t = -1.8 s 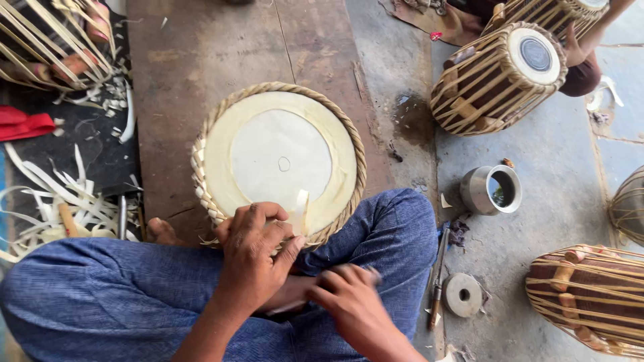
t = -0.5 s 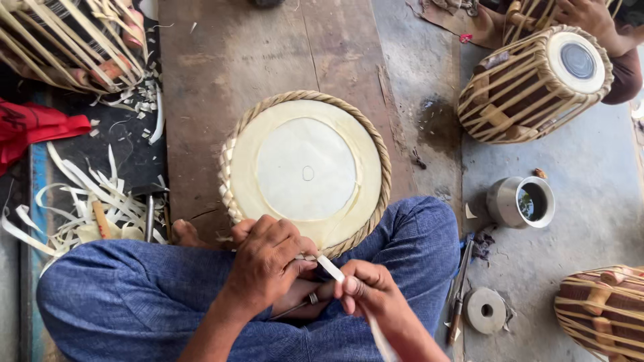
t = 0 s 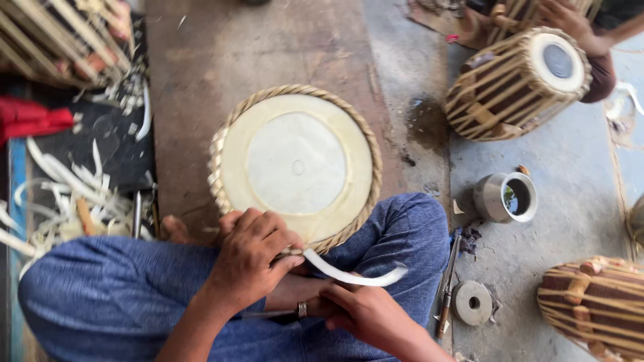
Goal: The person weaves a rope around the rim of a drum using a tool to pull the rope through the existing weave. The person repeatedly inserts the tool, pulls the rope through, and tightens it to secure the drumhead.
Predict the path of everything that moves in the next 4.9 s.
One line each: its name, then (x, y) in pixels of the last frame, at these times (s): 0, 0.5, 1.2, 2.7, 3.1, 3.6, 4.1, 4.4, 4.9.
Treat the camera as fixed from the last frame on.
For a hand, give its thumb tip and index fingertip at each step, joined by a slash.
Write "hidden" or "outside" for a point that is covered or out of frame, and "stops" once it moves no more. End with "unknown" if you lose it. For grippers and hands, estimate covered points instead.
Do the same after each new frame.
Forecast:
awl with dark wooden handle: (306, 309) (455, 267) (306, 206) (372, 293) (347, 294) (343, 299) (343, 299) (343, 299) (344, 306)
pale rawhide lacing strip: (354, 280) (354, 280) (354, 280) (354, 280) (354, 280) (327, 265) (332, 248) (328, 247) (325, 259)
left hand: (302, 261)/(298, 247) (318, 261)/(306, 247) (318, 260)/(305, 242) (316, 251)/(303, 242) (316, 251)/(305, 243) (339, 221)/(336, 216) (332, 265)/(322, 264) (336, 267)/(331, 277) (319, 245)/(309, 243)
right hand: (334, 326)/(329, 301) (538, 279)/(560, 238) (376, 267)/(398, 234) (376, 323)/(376, 285) (361, 312)/(349, 275) (377, 280)/(357, 267) (353, 273)/(339, 265) (347, 279)/(340, 261) (339, 287)/(348, 278)

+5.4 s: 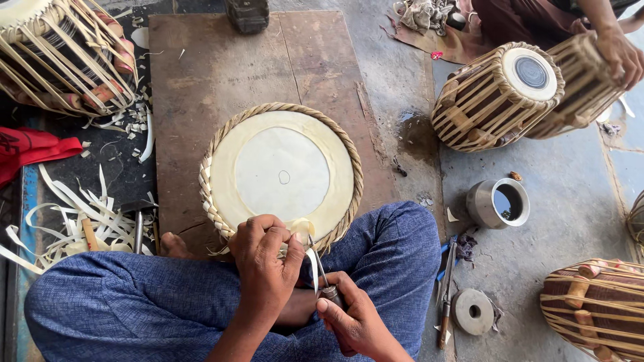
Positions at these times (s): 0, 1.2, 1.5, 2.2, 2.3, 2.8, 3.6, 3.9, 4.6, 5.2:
metal drum with cream head and braided rim: (282, 179) (282, 177) (280, 177) (275, 174) (280, 175) (282, 175) (290, 176) (292, 178) (284, 148) (285, 140)
awl with dark wooden handle: (330, 299) (381, 327) (314, 327) (285, 297) (285, 297) (285, 297) (285, 297) (285, 297) (318, 238) (346, 189)
pale rawhide lacing strip: (307, 246) (346, 260) (345, 273) (298, 274) (294, 272) (285, 236) (301, 246) (303, 250) (246, 49) (246, 49)
left hand: (300, 239)/(291, 239) (305, 247)/(300, 244) (281, 263)/(288, 244) (290, 264)/(284, 256) (290, 265)/(283, 256) (284, 249)/(278, 246) (287, 259)/(280, 246) (285, 263)/(281, 248) (304, 156)/(288, 162) (296, 122)/(287, 125)
right hand: (318, 300)/(316, 287) (367, 335)/(348, 314) (332, 331)/(316, 322) (311, 260)/(296, 285) (309, 261)/(292, 287) (302, 281)/(287, 298) (332, 260)/(315, 281) (346, 265)/(333, 291) (321, 291)/(314, 271) (349, 209)/(355, 175)

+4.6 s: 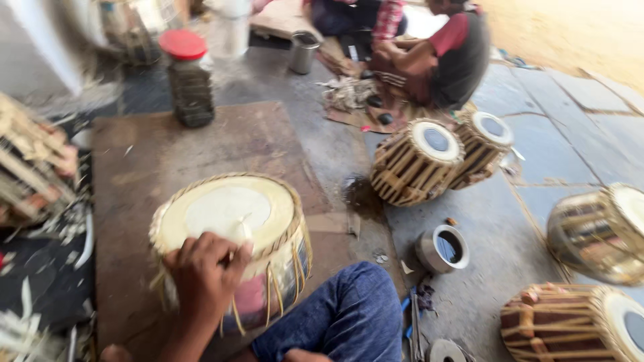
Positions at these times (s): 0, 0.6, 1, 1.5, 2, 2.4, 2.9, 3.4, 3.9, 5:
metal drum with cream head and braided rim: (231, 241) (229, 233) (219, 234) (223, 233) (225, 236) (233, 237) (240, 255) (228, 259) (239, 258) (240, 257)
awl with dark wooden handle: (275, 332) (296, 274) (294, 266) (297, 258) (300, 276) (284, 297) (282, 320) (279, 348) stops
pale rawhide lacing strip: (245, 229) (245, 229) (245, 229) (245, 229) (245, 229) (280, 268) (329, 322) (296, 329) (251, 295) (254, 295)
left hand: (252, 248)/(236, 255) (240, 218)/(232, 220) (261, 236)/(224, 221) (263, 236)/(225, 224) (266, 246)/(230, 233) (274, 256)/(243, 251) (268, 307)/(270, 300) (260, 303)/(249, 303) (281, 320)/(268, 304) (274, 320)/(263, 318)
right hand: outside (303, 294)/(304, 258) (302, 285)/(297, 251) (304, 281)/(298, 247) (306, 293)/(309, 259) (303, 301)/(274, 296) (315, 300)/(293, 329) (335, 361)/(330, 359) (287, 321)/(265, 306) (286, 312)/(283, 298)

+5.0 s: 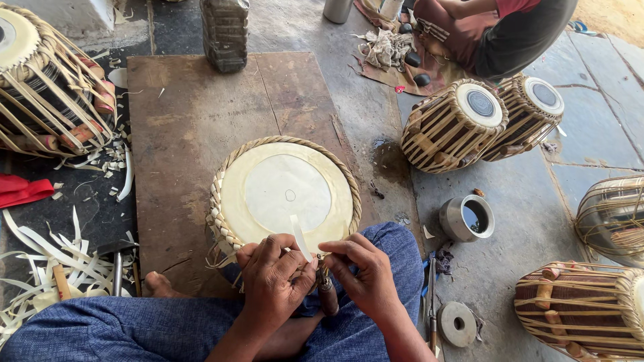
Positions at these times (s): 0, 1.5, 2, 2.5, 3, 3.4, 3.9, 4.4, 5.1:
metal drum with cream head and braided rim: (286, 204) (285, 198) (278, 190) (278, 194) (279, 193) (272, 193) (279, 190) (270, 184) (271, 189)
awl with dark wooden handle: (326, 289) (326, 289) (329, 272) (311, 321) (311, 321) (311, 321) (302, 330) (349, 255) (345, 251)
pale rawhide lacing strip: (301, 239) (300, 226) (289, 166) (312, 202) (315, 241) (337, 238) (339, 228) stops
left hand: (316, 265)/(305, 262) (316, 247)/(307, 241) (291, 193)/(292, 177) (307, 235)/(292, 211) (299, 238)/(286, 205) (290, 222)/(290, 214) (288, 211)/(286, 187) (295, 219)/(288, 194) (314, 222)/(285, 202)
right hand: (326, 259)/(323, 247) (335, 277)/(344, 266) (326, 297)/(326, 278) (326, 274)/(324, 271) (330, 267)/(340, 265) (358, 262)/(365, 264) (305, 329)/(299, 318) (350, 277)/(348, 247) (340, 275)/(341, 241)

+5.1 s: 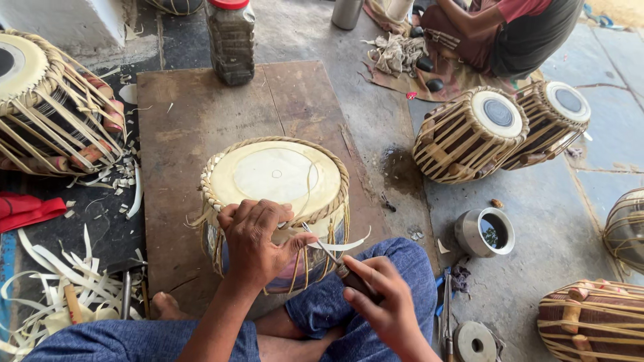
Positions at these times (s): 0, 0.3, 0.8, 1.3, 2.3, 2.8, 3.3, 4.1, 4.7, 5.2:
metal drum with cream head and braided rim: (275, 204) (276, 204) (280, 214) (278, 210) (272, 217) (284, 225) (281, 225) (287, 217) (269, 205) (291, 210)
awl with dark wooden handle: (347, 275) (352, 282) (339, 300) (316, 318) (316, 318) (316, 318) (316, 318) (315, 310) (327, 345) (339, 320)
pale rawhide lacing strip: (342, 246) (342, 246) (342, 246) (355, 279) (296, 272) (297, 283) (300, 286) (350, 291) (350, 291) (345, 279)
left hand: (319, 239)/(289, 218) (320, 242)/(292, 219) (319, 257)/(301, 241) (305, 276)/(301, 275) (295, 287)/(288, 272) (310, 293)/(301, 289) (313, 295)/(303, 297) (319, 280)/(310, 278) (291, 204)/(287, 198) (323, 277)/(322, 256)
right hand: (348, 292)/(349, 257) (358, 291)/(345, 266) (345, 310)/(336, 278) (339, 303)/(339, 282) (308, 296)/(305, 276) (337, 282)/(331, 268) (330, 288)/(323, 280) (318, 325)/(332, 304) (326, 344)/(329, 338) (326, 276)/(332, 280)

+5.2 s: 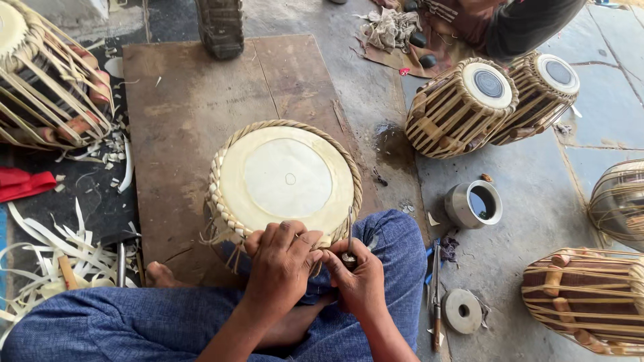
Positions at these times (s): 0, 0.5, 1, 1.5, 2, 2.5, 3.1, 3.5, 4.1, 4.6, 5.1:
metal drum with cream head and braided rim: (286, 189) (280, 189) (272, 185) (275, 186) (264, 206) (258, 204) (273, 219) (273, 217) stops
awl with dark wooden handle: (338, 295) (350, 272) (387, 265) (422, 264) (448, 263) (507, 203) (499, 207) (315, 214) (253, 235) (282, 237) (282, 237)
pale rawhide lacing strip: (342, 256) (331, 264) (346, 259) (315, 261) (321, 301) (321, 301) (321, 301) (321, 301) (321, 301) (321, 301) (283, 326)
left hand: (320, 255)/(319, 234) (315, 257)/(317, 241) (299, 246)/(298, 240) (302, 254)/(310, 247) (274, 288)/(268, 280) (281, 283)/(273, 266) (276, 264)/(272, 250) (277, 267)/(270, 249) (267, 259)/(266, 244) (253, 308)/(252, 308) (280, 313)/(281, 325)
right hand: (322, 254)/(328, 258) (338, 279)/(348, 280) (378, 240)/(370, 236) (310, 270)/(319, 264) (438, 277)/(441, 258) (504, 208)/(514, 199) (545, 172)/(538, 166) (336, 176)/(342, 163) (247, 203)/(249, 218) (333, 276)/(336, 292) (305, 347)/(308, 350)

